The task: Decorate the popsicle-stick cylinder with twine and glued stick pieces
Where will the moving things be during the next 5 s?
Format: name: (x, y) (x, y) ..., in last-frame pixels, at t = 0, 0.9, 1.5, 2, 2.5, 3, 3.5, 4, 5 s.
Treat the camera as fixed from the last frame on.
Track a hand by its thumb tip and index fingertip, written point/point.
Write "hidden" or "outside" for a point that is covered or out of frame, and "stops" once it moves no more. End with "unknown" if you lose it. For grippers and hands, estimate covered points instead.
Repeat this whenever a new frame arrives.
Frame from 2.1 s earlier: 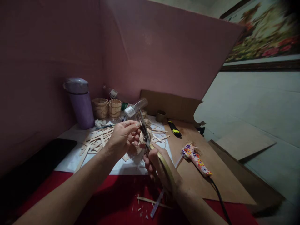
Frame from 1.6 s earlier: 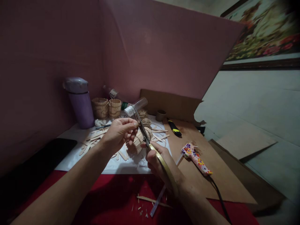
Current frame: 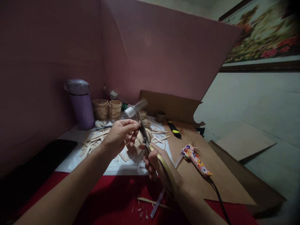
gold-handled scissors: (149, 146) (149, 148) (149, 148) (148, 148) (154, 145) (157, 144) (166, 158) stops
popsicle-stick cylinder: (137, 145) (137, 145) (137, 145) (137, 145) (137, 145) (137, 145) (137, 145) (146, 138) (155, 134)
small cut popsicle-stick piece: (140, 125) (141, 127) (141, 127) (141, 127) (143, 126) (145, 129) (150, 137) (152, 140) (158, 135)
left hand: (143, 125)/(138, 128) (144, 126)/(139, 129) (145, 126)/(139, 129) (145, 126)/(140, 129) (148, 127)/(141, 130) (149, 129)/(142, 133) (154, 138)/(149, 143) (148, 144)/(143, 131) (151, 133)/(154, 133)
right hand: (152, 150)/(140, 154) (144, 151)/(139, 152) (141, 152)/(138, 152) (139, 152)/(140, 158) unknown

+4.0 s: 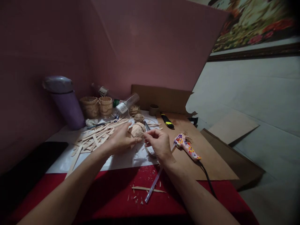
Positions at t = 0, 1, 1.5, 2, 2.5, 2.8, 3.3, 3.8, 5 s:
popsicle-stick cylinder: (137, 132) (142, 127) (143, 126) (142, 128) (142, 130) stops
small cut popsicle-stick piece: (143, 134) (148, 128) (146, 130) (146, 129) (147, 131) (145, 132) (145, 133) (145, 133) (143, 132)
left hand: (140, 138)/(134, 125) (141, 127)/(144, 126) (140, 124)/(144, 123) (139, 126)/(143, 124) (139, 126)/(144, 127) (139, 127)/(144, 125) (138, 127)/(142, 126) (143, 129)/(143, 128) (143, 127)/(139, 132)
right hand: (142, 132)/(145, 135) (149, 128)/(149, 131) (147, 129)/(149, 134) (149, 127)/(150, 132) (148, 130)/(149, 134) (147, 132)/(149, 136) (146, 132)/(149, 138) (146, 132)/(147, 137) (145, 134)/(142, 135)

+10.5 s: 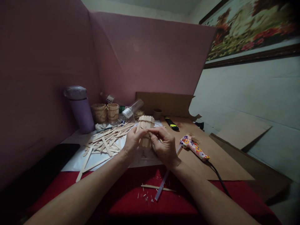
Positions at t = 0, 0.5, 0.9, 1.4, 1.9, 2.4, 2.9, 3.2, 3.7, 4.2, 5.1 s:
popsicle-stick cylinder: (145, 131) (146, 132) (147, 131) (130, 121) (137, 121) (140, 123) (144, 128) (152, 134) stops
floral hot glue gun: (192, 146) (192, 146) (192, 146) (192, 146) (192, 146) (188, 142) (202, 132) (196, 134) (180, 136) stops
small cut popsicle-stick piece: (148, 131) (150, 131) (152, 130) (142, 146) (144, 143) hidden hidden hidden hidden hidden hidden
left hand: (149, 129)/(146, 130) (150, 130)/(148, 130) (149, 132)/(147, 131) (131, 119)/(131, 119) (137, 120)/(137, 120) (140, 121)/(143, 122) (146, 126)/(146, 126) (153, 134)/(155, 131) (156, 136)/(159, 132) stops
right hand: (151, 133)/(147, 132) (151, 131)/(150, 132) (152, 129)/(152, 131) (145, 145)/(143, 148) (147, 143)/(144, 146) (188, 149)/(188, 143) (202, 138)/(200, 140) (192, 144)/(189, 149) (174, 147)/(189, 164) (172, 146)/(187, 162) (171, 145)/(184, 163)

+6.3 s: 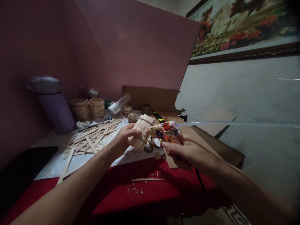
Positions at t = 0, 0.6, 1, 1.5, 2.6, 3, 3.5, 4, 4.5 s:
popsicle-stick cylinder: (141, 132) (141, 132) (141, 131) (127, 120) (104, 116) (108, 117) (132, 124) (135, 127) (136, 129)
floral hot glue gun: (167, 132) (168, 133) (171, 128) hidden (181, 136) stops
small cut popsicle-stick piece: hidden hidden hidden hidden (126, 151) (124, 151) (141, 121) (139, 127) (140, 129)
left hand: (143, 132)/(144, 129) (142, 132)/(144, 129) (143, 132)/(144, 129) (127, 118)/(131, 118) (105, 111)/(103, 111) (109, 113)/(108, 113) (134, 124)/(134, 117) (138, 127)/(136, 118) (138, 129)/(138, 119)
right hand: (160, 142)/(174, 156) (160, 142)/(174, 156) (165, 137)/(172, 151) unknown

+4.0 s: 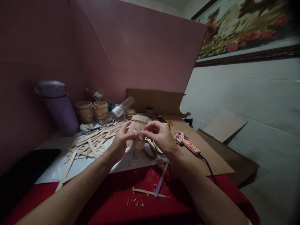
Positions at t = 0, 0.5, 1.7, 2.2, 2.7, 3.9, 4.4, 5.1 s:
left hand: (140, 133)/(139, 122) (140, 134)/(141, 124) (137, 131)/(137, 126) (138, 132)/(138, 127) (137, 131)/(139, 127) (135, 128)/(142, 125) (138, 130)/(142, 122) (138, 137)/(140, 121)
right hand: (140, 132)/(146, 129) (141, 134)/(149, 128) (138, 133)/(145, 134) (138, 133)/(145, 136) (138, 131)/(145, 136) (140, 131)/(148, 136) (140, 132)/(147, 136) (143, 129)/(149, 134)

